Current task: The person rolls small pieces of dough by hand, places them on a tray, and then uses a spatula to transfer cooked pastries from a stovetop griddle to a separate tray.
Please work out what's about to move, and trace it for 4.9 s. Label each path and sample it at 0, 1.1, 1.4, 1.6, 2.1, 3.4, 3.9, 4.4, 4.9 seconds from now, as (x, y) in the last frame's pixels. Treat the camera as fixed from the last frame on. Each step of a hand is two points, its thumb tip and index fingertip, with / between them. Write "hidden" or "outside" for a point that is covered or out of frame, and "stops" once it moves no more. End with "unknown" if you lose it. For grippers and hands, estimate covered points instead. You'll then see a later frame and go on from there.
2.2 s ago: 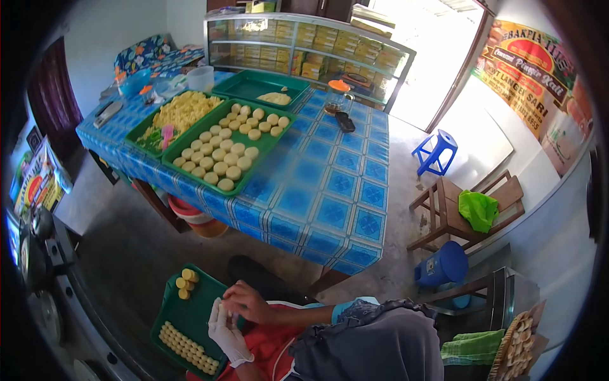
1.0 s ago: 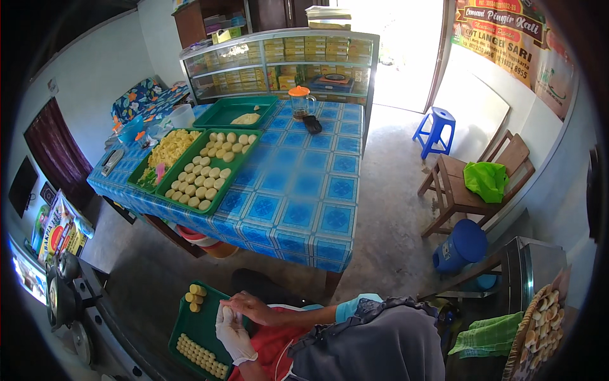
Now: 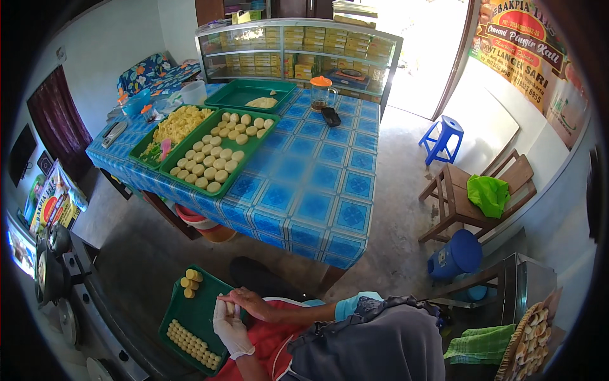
left hand: (221, 305)/(222, 296) (220, 309)/(212, 299) (217, 307)/(214, 297) (220, 313)/(222, 304) (218, 310)/(219, 304) (203, 311)/(207, 296) (211, 311)/(211, 298) (210, 309)/(211, 295) (220, 306)/(218, 299)
right hand: (233, 295)/(220, 298) (221, 294)/(208, 298) (221, 287)/(208, 296) (218, 283)/(209, 301) (224, 296)/(214, 296) (221, 296)/(202, 293) (223, 304)/(212, 284) (225, 316)/(209, 288) (230, 317)/(211, 290)

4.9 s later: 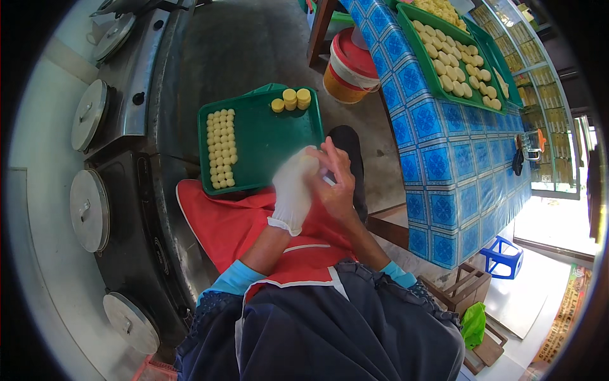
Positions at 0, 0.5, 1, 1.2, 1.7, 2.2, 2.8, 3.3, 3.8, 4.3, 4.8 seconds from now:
round filled dough pastry: (315, 166) (325, 164) (323, 165) (324, 164) (322, 167) (317, 167) (317, 170) (318, 173) (365, 181) (469, 71) (461, 73)
left hand: (310, 157)/(314, 148) (308, 154)/(322, 149) (311, 155)/(322, 147) (316, 157)/(323, 147) (314, 161)/(317, 150) (305, 156)/(318, 152) (315, 158)/(317, 151) (316, 163)/(319, 160) (358, 161)/(362, 162) (277, 134)/(297, 139) (243, 151)/(262, 153)
right hand: (308, 177)/(329, 140) (316, 178)/(340, 140) (316, 178)/(340, 144) (319, 178)/(345, 146) (326, 181)/(348, 146) (325, 182)/(342, 153) (328, 180)/(348, 148) (324, 171)/(322, 162) (374, 176)/(367, 169) (473, 69)/(476, 69) (458, 76)/(463, 75)

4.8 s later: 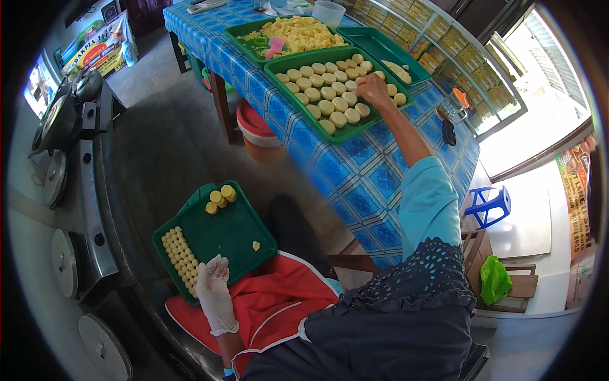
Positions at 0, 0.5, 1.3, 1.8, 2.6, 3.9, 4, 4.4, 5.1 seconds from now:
pale dough piece (pastry wrapper): hidden hidden (204, 262) hidden hidden hidden hidden (225, 244) (225, 244)
left hand: (200, 266)/(215, 261) (187, 276)/(204, 263) (179, 303)/(183, 294) (241, 257)/(220, 243) (234, 272)/(225, 260) (238, 258)/(220, 244) (237, 260)/(219, 246) (217, 261)/(210, 259) (224, 251)/(221, 252)
right hand: (356, 93)/(361, 88) (363, 79)/(365, 73) (205, 261)/(201, 257) (231, 235)/(220, 230) (200, 233)/(182, 231) (234, 237)/(220, 237) (233, 238)/(219, 238) (218, 221)/(201, 222) (209, 210)/(205, 204)

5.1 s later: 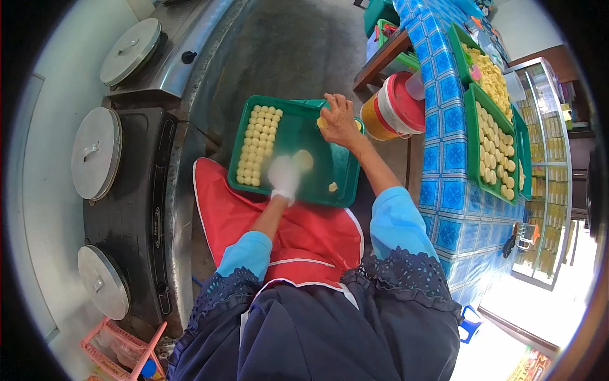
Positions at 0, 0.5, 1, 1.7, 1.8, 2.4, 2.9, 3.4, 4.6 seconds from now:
pale dough piece (pastry wrapper): (303, 161) (301, 165) (307, 162) (301, 162) (303, 160) (315, 165) (314, 166) (319, 171) (317, 186)
yellow filling disc: (335, 116) (301, 159) hidden hidden hidden hidden hidden hidden hidden
left hand: (295, 165)/(291, 164) (290, 162)/(286, 161) (303, 157)/(302, 154) (309, 159)/(310, 155) (306, 159)/(308, 153) (310, 159)/(312, 152) (310, 161)/(310, 155) (314, 167)/(314, 160) (315, 174)/(313, 164)
right hand: (322, 124)/(324, 117) (306, 164)/(307, 155) (306, 161)/(308, 159) (314, 160)/(311, 158) (309, 158)/(307, 158) (328, 156)/(325, 158) (323, 161)/(321, 163) (331, 175)/(331, 167) (322, 190)/(326, 169)

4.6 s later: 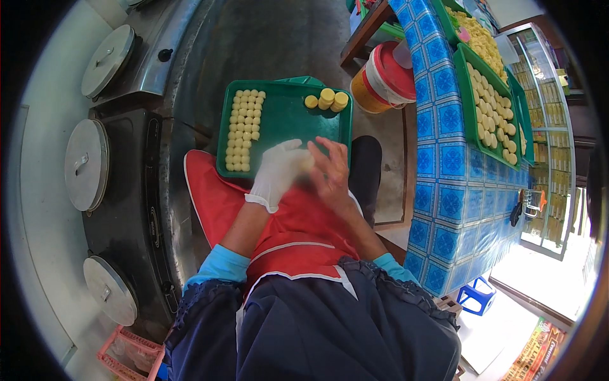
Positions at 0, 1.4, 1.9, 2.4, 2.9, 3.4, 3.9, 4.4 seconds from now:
pale dough piece (pastry wrapper): (305, 164) (305, 164) (312, 161) (314, 157) (321, 159) (323, 149) (319, 157) (318, 156)
left hand: (302, 152)/(300, 142) (306, 152)/(309, 142) (308, 154)/(312, 146) (318, 156)/(321, 148) (315, 154)/(320, 145) (307, 136)/(319, 126) (308, 143)/(325, 138) (320, 149)/(323, 139)
right hand: (310, 167)/(312, 145) (316, 165)/(317, 152) (320, 159)/(317, 153) (333, 153)/(323, 151) (342, 159)/(320, 153) (366, 141)/(352, 112) (317, 169)/(341, 136) (318, 172)/(350, 143)

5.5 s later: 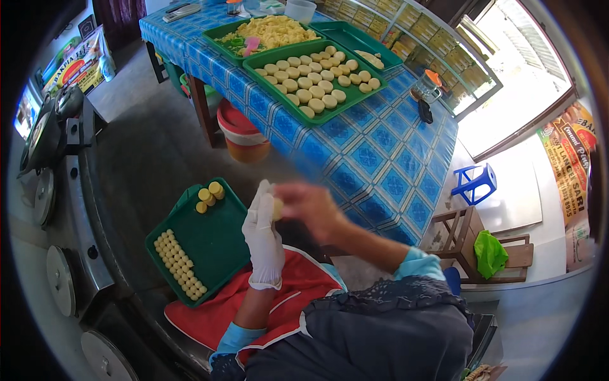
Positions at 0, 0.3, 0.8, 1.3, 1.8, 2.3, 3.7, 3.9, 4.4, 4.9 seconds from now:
pale dough piece (pastry wrapper): (275, 207) (343, 75) (345, 84) hidden hidden hidden hidden hidden hidden hidden
green tray with small dough balls and filling discs: (203, 241) (203, 241) (203, 241) (203, 241) (203, 241) (203, 241) (216, 168) (211, 166) (185, 185) (185, 185)
left hand: (258, 202)/(262, 186) (213, 227)/(228, 211) (184, 270)/(198, 254) (183, 271)/(197, 257) (184, 273)/(199, 258) (177, 283)/(181, 272) (190, 198)/(196, 194) (185, 205)/(189, 201) (158, 225)/(165, 239) (159, 358)/(166, 354)
right hand: (281, 208)/(275, 187) (348, 76)/(349, 65) (344, 71)/(343, 70) (357, 68)/(355, 70) (359, 69)/(358, 71) (362, 73)/(362, 63) (262, 149)/(260, 144) (253, 148)/(251, 143) (254, 193)/(260, 176) (60, 276)/(58, 272)

